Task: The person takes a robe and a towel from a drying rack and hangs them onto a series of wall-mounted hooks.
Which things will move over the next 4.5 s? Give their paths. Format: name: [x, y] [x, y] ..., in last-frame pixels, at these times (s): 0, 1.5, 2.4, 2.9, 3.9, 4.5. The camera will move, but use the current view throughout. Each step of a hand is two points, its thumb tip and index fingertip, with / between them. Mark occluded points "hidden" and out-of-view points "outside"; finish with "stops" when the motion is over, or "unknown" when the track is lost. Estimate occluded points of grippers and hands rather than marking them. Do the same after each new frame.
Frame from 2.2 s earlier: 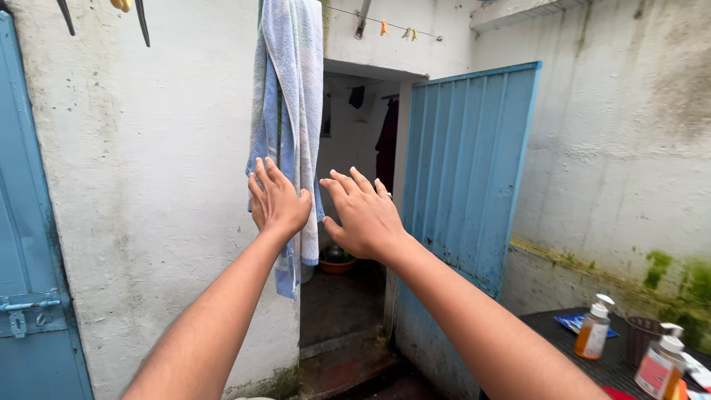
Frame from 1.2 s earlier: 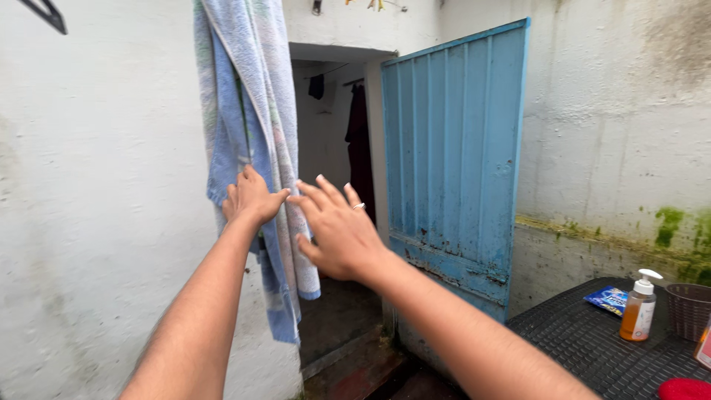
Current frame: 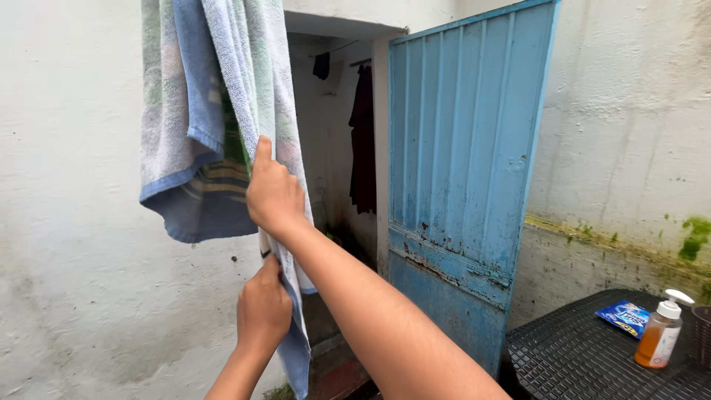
blue and green palm-print towel: [228, 144] [219, 76] [276, 241] [352, 378] [308, 385] [354, 353]
left hand: [273, 278]/[277, 267] [248, 114]/[235, 120] [349, 285]/[346, 269] [308, 227]/[318, 239] [323, 245]/[323, 238] [329, 243]/[325, 245]
right hand: [257, 167]/[268, 134] [272, 90]/[287, 99] [353, 252]/[352, 254] [358, 212]/[351, 216] [339, 213]/[332, 233] [345, 243]/[356, 242]

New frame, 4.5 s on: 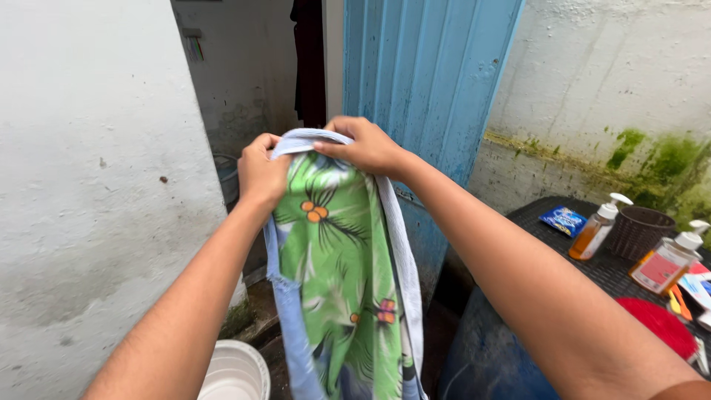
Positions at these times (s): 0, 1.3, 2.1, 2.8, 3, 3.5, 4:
blue and green palm-print towel: [339, 272] [292, 162] [295, 119] [288, 99] [279, 89] [271, 58] [276, 44]
left hand: [293, 147]/[287, 149] [280, 98]/[289, 88] [288, 76]/[286, 73] [282, 60]/[286, 65] [276, 52]/[283, 59] [273, 35]/[277, 40] [272, 13]/[275, 20]
right hand: [316, 144]/[328, 145] [304, 83]/[288, 82] [310, 74]/[311, 75] [292, 50]/[289, 60] [283, 47]/[279, 55] [280, 30]/[275, 37] [283, 27]/[285, 31]

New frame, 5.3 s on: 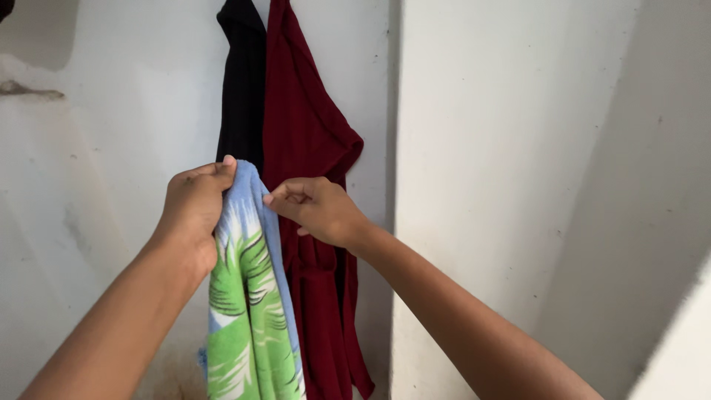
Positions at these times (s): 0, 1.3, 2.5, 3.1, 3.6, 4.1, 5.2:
blue and green palm-print towel: [251, 300] [205, 102] [209, 98] [208, 113] [214, 131] stops
left hand: [230, 158]/[248, 172] outside [179, 43]/[172, 9] [187, 95]/[191, 81] [208, 143]/[206, 123] [228, 210]/[220, 182] [272, 289]/[267, 251]
right hand: [268, 197]/[272, 212] [202, 3]/outside [214, 31]/outside [213, 102]/[221, 81] [215, 147]/[200, 115] [240, 215]/[227, 184] [248, 275]/[260, 252]

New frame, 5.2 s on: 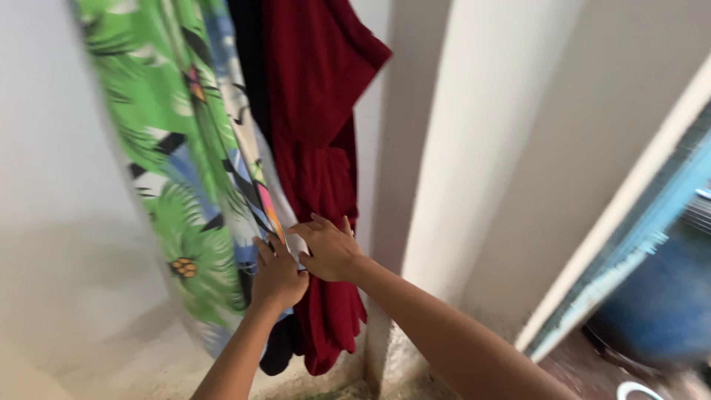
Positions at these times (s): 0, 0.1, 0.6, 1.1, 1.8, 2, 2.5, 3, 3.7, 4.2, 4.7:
left hand: [304, 271]/[268, 235] [332, 266]/[308, 234] [483, 256]/[489, 228] outside outside outside outside outside outside outside outside
right hand: [305, 259]/[294, 229] [326, 259]/[312, 228] [545, 261]/[544, 231] outside outside outside outside outside outside outside outside

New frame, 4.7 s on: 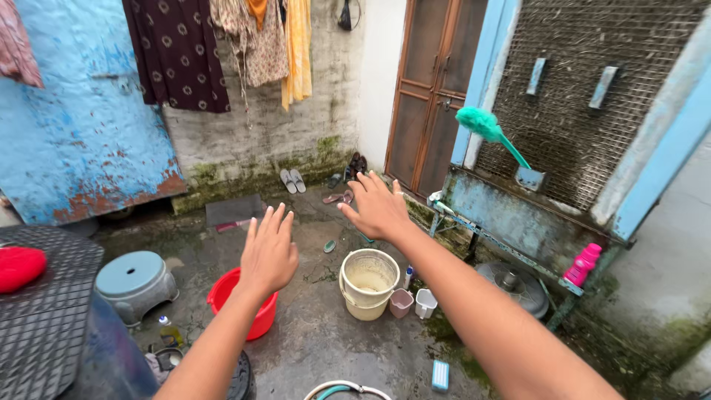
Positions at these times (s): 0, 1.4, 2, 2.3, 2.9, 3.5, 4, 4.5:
left hand: [290, 246]/[286, 213] [313, 115]/[317, 103] [311, 99]/[313, 90] [311, 87]/[314, 79] [339, 78]/[344, 71] [377, 78]/[383, 73] [373, 83]/[381, 78] [352, 75]/[360, 69]
right hand: [341, 207]/[352, 181] [353, 108]/[358, 97] [347, 92]/[350, 84] [344, 82]/[347, 75] [356, 75]/[363, 69] [393, 77]/[402, 71] [385, 79]/[395, 74] [349, 66]/[358, 61]

